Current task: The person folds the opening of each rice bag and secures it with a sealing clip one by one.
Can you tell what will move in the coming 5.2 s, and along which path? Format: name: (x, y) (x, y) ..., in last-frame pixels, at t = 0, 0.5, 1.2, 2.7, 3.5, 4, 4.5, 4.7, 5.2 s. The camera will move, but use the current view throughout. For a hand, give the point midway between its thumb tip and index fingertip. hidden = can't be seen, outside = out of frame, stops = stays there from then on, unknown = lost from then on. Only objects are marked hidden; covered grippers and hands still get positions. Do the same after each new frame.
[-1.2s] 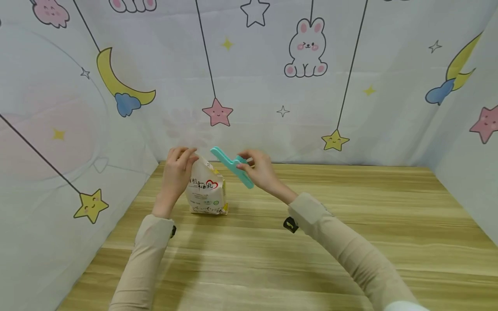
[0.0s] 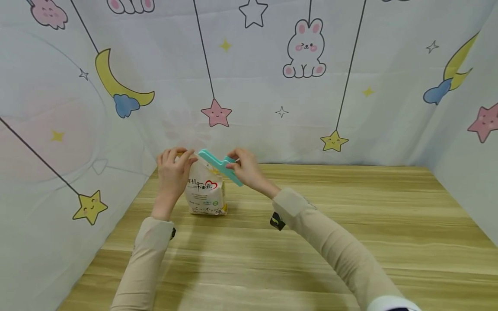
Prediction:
teal sealing clip: (221, 166) (219, 165) (215, 165) (210, 164) stops
right hand: (224, 162) (223, 160) (219, 160) (212, 158) (212, 157) (211, 157) (215, 160) (217, 162) (219, 168)

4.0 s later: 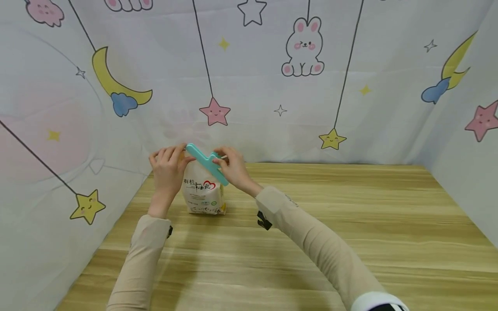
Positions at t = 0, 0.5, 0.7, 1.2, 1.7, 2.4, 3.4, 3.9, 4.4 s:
left hand: (188, 152) (190, 150) (191, 150) (196, 148) (198, 150) (198, 153) (197, 162) (198, 155) (198, 155)
right hand: (210, 156) (213, 158) (216, 161) (217, 167) (216, 173) (216, 176) (214, 187) (214, 183) (214, 182)

